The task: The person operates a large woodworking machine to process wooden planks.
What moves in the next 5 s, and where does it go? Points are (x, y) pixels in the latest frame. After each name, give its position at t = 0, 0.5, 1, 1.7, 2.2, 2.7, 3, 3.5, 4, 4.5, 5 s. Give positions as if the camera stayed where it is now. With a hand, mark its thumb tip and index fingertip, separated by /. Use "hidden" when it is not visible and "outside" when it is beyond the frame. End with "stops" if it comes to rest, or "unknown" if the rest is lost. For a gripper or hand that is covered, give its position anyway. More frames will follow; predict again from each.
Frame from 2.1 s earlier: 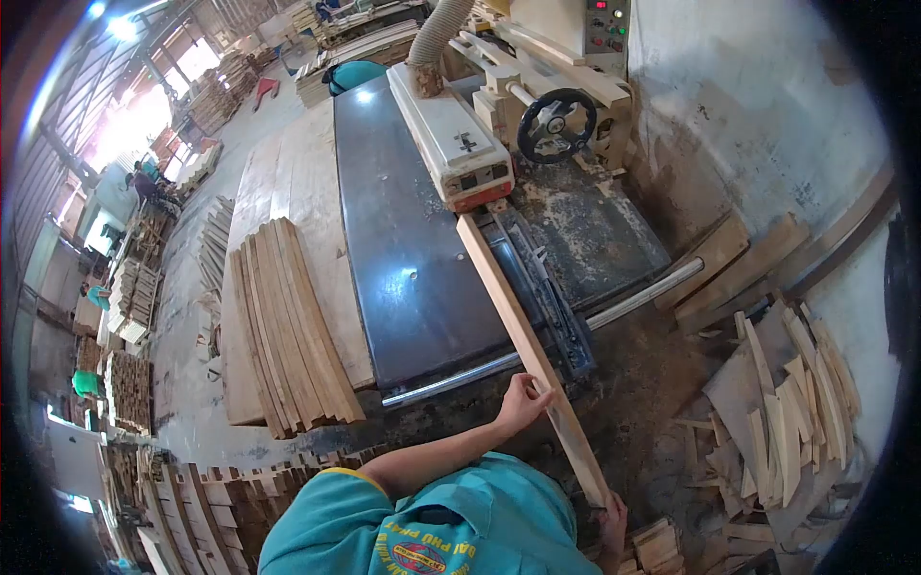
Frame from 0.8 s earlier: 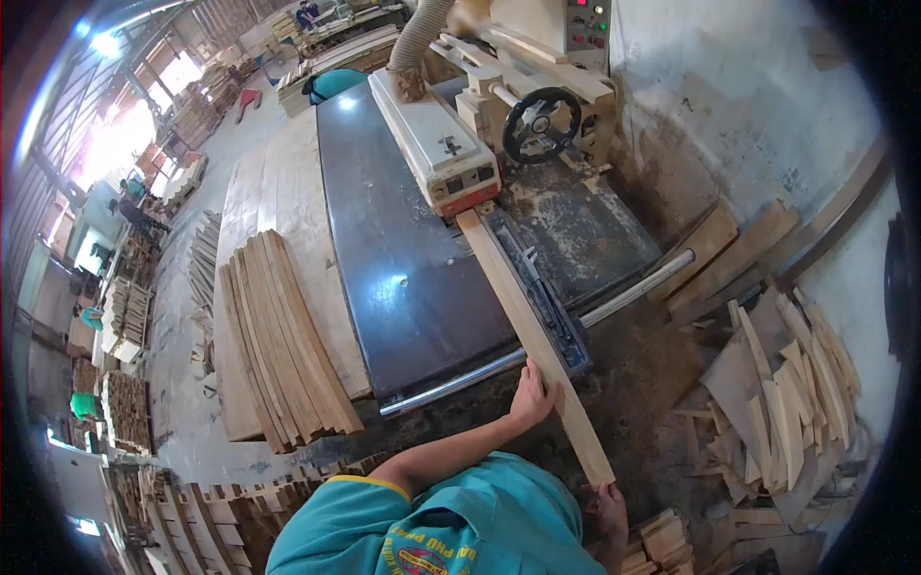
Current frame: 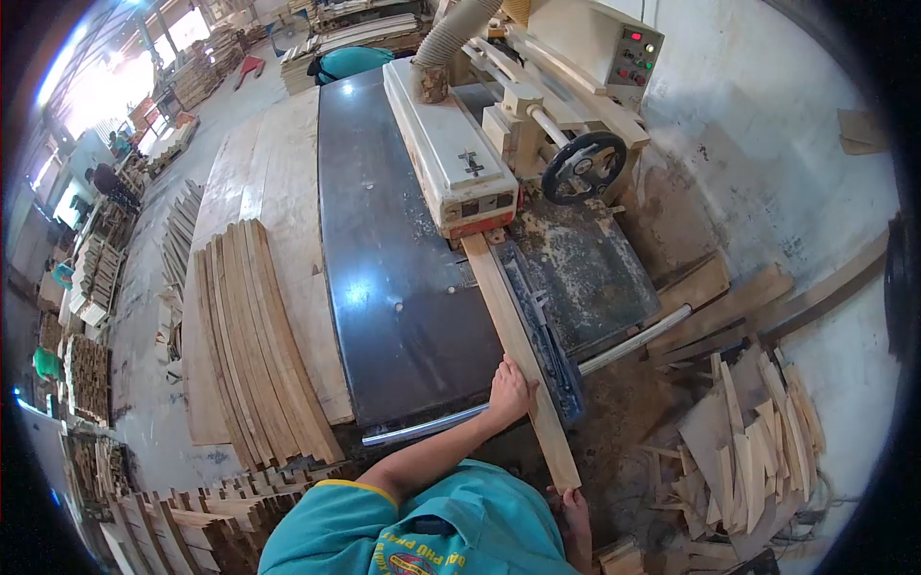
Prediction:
wooden plank: (521, 359) (521, 356) (516, 348) (517, 350) (525, 360) (520, 356) (520, 350) (518, 338) (513, 329) (512, 328) (518, 342)
right hand: (569, 486)/(557, 484) (576, 481)/(570, 476) (629, 274)/(634, 264) (596, 386)/(603, 379) (558, 472)/(567, 477) (572, 471)/(580, 469) (651, 310)/(659, 302) (588, 126)/(590, 129) (626, 150)/(610, 149) (607, 172)/(601, 182) (609, 449)/(606, 464)

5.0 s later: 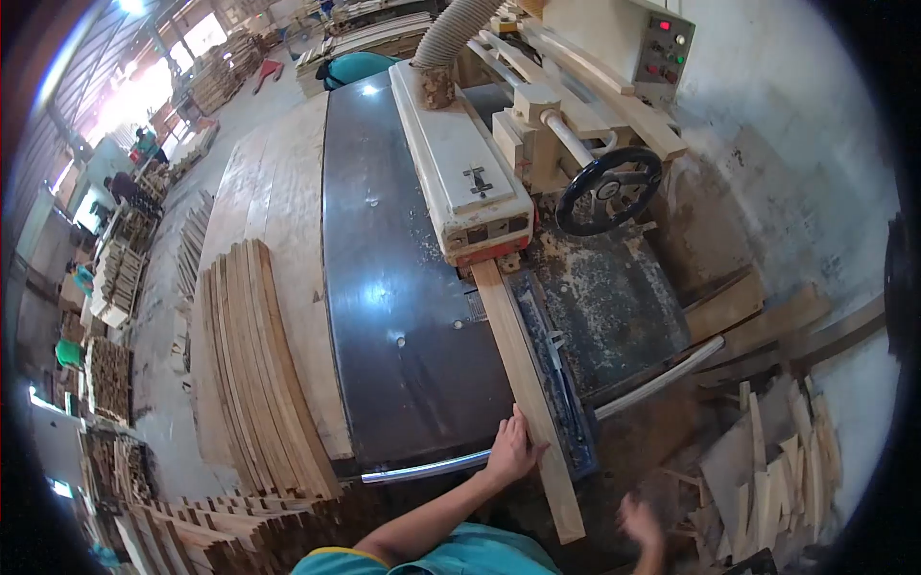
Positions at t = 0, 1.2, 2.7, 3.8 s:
left hand: (548, 442)/(516, 404) (544, 428)/(516, 398) stops
right hand: (620, 501)/(615, 515) (569, 525)/(558, 547) (636, 185)/(619, 188) (656, 153)/(640, 152)

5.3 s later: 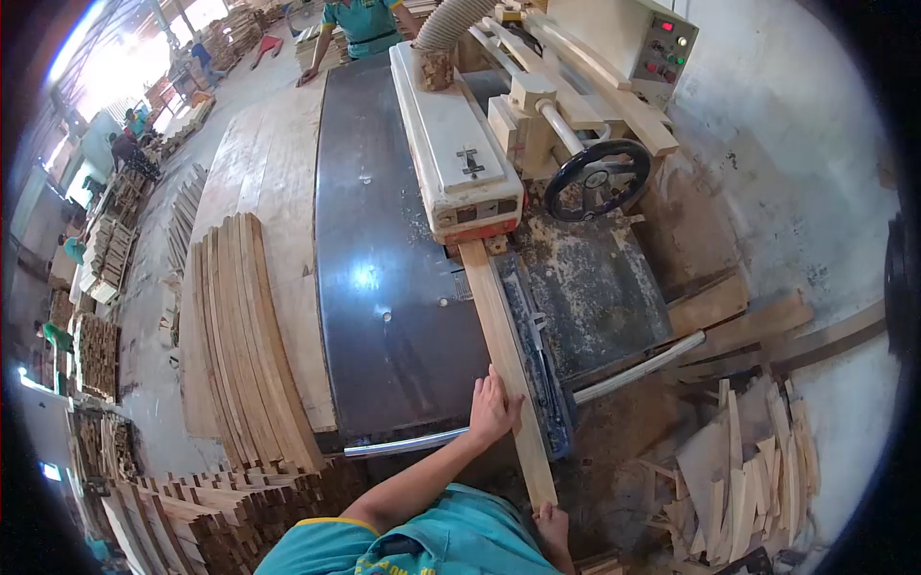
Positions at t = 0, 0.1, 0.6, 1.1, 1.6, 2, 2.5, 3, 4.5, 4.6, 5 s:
wooden plank: (509, 371) (508, 367) (496, 325) (480, 282) (466, 250) (327, 87) stops
wooden plank: (276, 345) (276, 345) (276, 345) (276, 345) (276, 345) (276, 345) (276, 345) (276, 345) (388, 393) (407, 410) (489, 430)
left hand: (520, 395)/(493, 365) (517, 382)/(490, 352) (498, 321)/(470, 293) (446, 369)/(433, 345) (407, 396)/(401, 381) (402, 397)/(398, 385) (399, 399)/(396, 388) (368, 449)/(372, 444) (397, 452)/(380, 433) (411, 449)/(384, 425) (496, 465)/(477, 431)
right hand: (544, 501)/(535, 518) (541, 492)/(533, 510) (528, 433)/(514, 451) (512, 373)/(497, 394) (492, 311)/(479, 332) (460, 319)/(456, 325) (448, 425)/(455, 417) (467, 478)/(469, 467) (506, 506)/(505, 492) (535, 518)/(534, 506) (551, 562)/(556, 551)

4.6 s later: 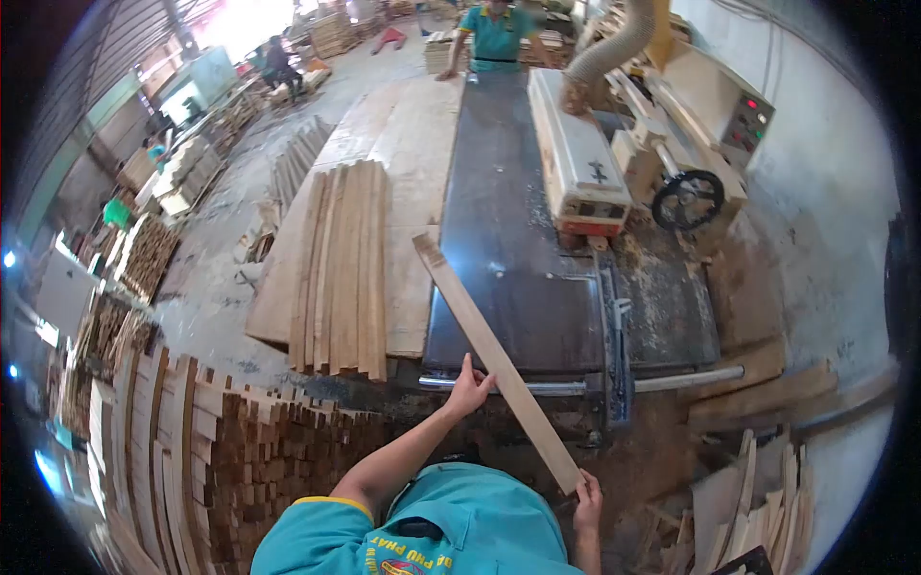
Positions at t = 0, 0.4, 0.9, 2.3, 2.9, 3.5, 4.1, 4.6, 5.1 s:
wooden plank: (492, 356) (563, 387) (593, 383) (591, 306) (585, 257) (578, 248) stops
wooden plank: (377, 269) (377, 269) (377, 269) (377, 269) (377, 269) (377, 269) (377, 262) (419, 287) (488, 349)
left hand: (499, 378)/(479, 353) (568, 410)/(560, 375) (598, 401)/(585, 366) (589, 278)/(572, 253) (519, 329)/(517, 323) (447, 342)/(450, 342) (372, 367)/(385, 373) (449, 397)/(455, 397) (496, 376)/(475, 353)
right hand: (578, 483)/(579, 471) (574, 540)/(580, 531) (585, 534)/(596, 525) (596, 408)/(576, 422) (593, 341)/(576, 352) (561, 345)/(548, 352) (547, 434)/(539, 438) (484, 405)/(483, 395) (577, 469)/(576, 461)

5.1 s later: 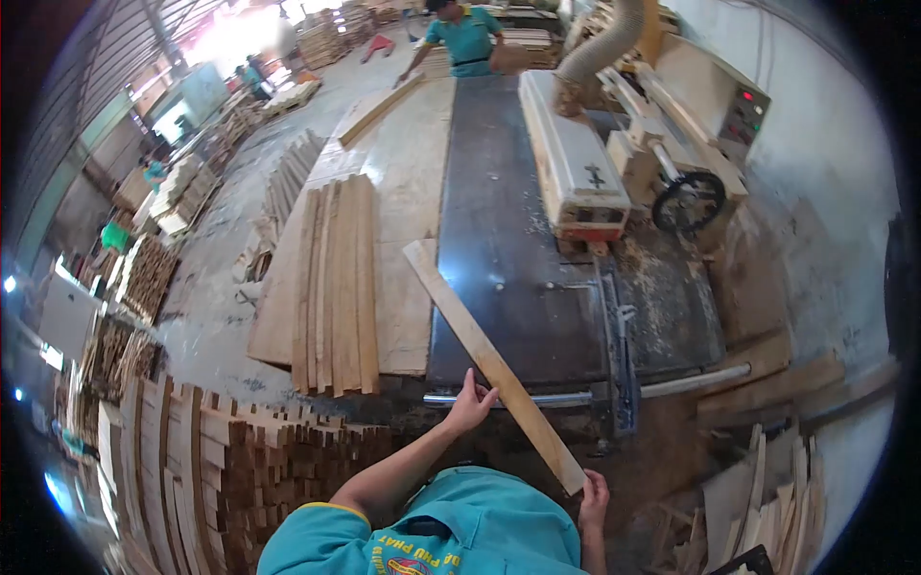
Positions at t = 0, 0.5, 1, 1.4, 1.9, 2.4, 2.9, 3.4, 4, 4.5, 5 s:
wooden plank: (491, 365) (583, 390) (605, 374) (605, 344) (603, 304) (596, 268) (586, 262) stops
wooden plank: (367, 283) (367, 283) (367, 283) (367, 283) (367, 283) (367, 283) (367, 283) (377, 291) (435, 324) (477, 354) (525, 382)
left hand: (500, 393)/(478, 370) (579, 418)/(565, 384) (604, 402)/(588, 372) (601, 355)/(584, 327) (593, 300)/(578, 275) (571, 294)/(561, 284) (403, 382)/(413, 393) (378, 384)/(395, 388) (479, 430)/(483, 427) (474, 381)/(474, 379) (526, 396)/(514, 377)
right hand: (586, 479)/(584, 472) (587, 540)/(591, 532) (599, 531)/(606, 522) (595, 489)/(606, 479) (600, 430)/(583, 441) (599, 372)/(583, 382) (588, 338)/(572, 344) (550, 395)/(537, 400) (498, 426)/(500, 415) (553, 469)/(569, 451) (600, 506)/(575, 504)

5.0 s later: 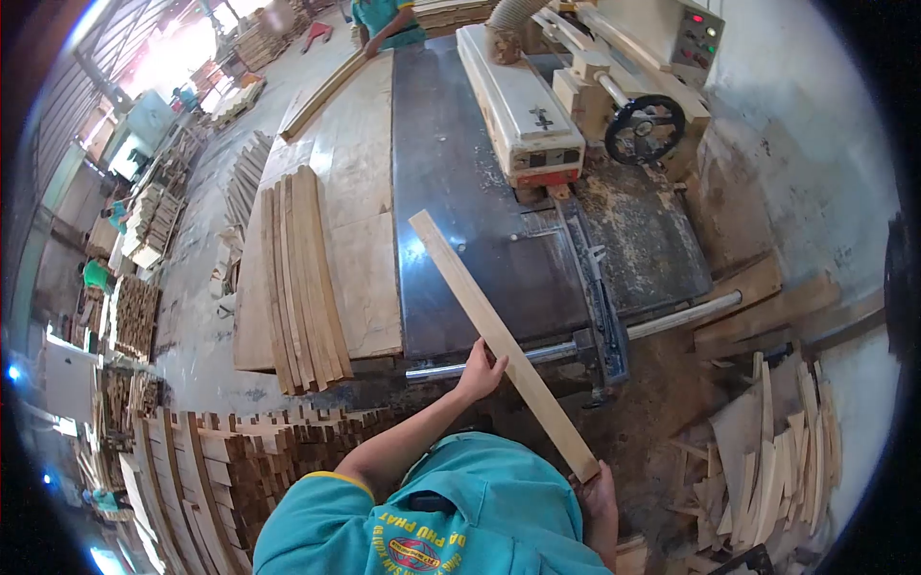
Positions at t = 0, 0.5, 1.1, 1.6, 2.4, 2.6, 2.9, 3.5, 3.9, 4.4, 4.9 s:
wooden plank: (499, 342) (577, 345) (587, 314) (575, 259) (549, 209) (544, 200) (537, 205) (537, 205) hidden hidden hidden
wooden plank: (321, 273) (321, 273) (321, 273) (321, 273) (321, 273) (321, 273) (321, 273) (325, 275) (374, 295) (455, 332) (561, 342)
left hand: (505, 357)/(489, 338) (572, 365)/(567, 339) (584, 334)/(561, 305) (568, 271)/(544, 245) (486, 272)/(482, 264) (411, 323)/(413, 324) (341, 360)/(358, 369) (342, 371)/(357, 371) (426, 392)/(431, 385) (471, 355)/(447, 339) (568, 379)/(551, 340)
right hand: (604, 459)/(579, 460) (601, 497)/(597, 492) (607, 473)/(601, 467) (597, 411)/(590, 407) (578, 319)/(557, 332) (574, 296)/(552, 307) (560, 311)/(539, 324) (552, 363)/(534, 375) (471, 384)/(468, 379) (572, 423)/(570, 416) (602, 488)/(602, 482)

